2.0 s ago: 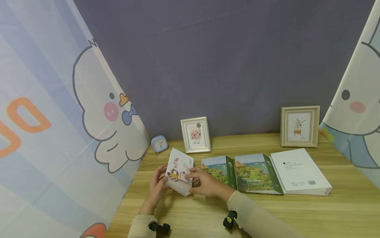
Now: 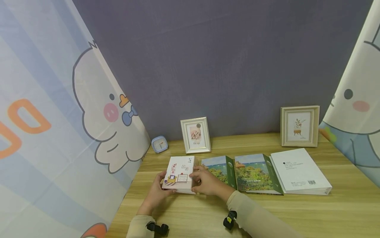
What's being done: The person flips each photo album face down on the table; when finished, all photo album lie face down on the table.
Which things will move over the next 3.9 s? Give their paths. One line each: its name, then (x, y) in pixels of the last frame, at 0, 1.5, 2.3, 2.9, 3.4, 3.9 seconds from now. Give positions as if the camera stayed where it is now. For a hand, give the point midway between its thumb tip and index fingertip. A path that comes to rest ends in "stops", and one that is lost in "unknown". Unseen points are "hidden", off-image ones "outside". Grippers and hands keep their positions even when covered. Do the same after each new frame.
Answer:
left hand: (169, 184) (170, 190) stops

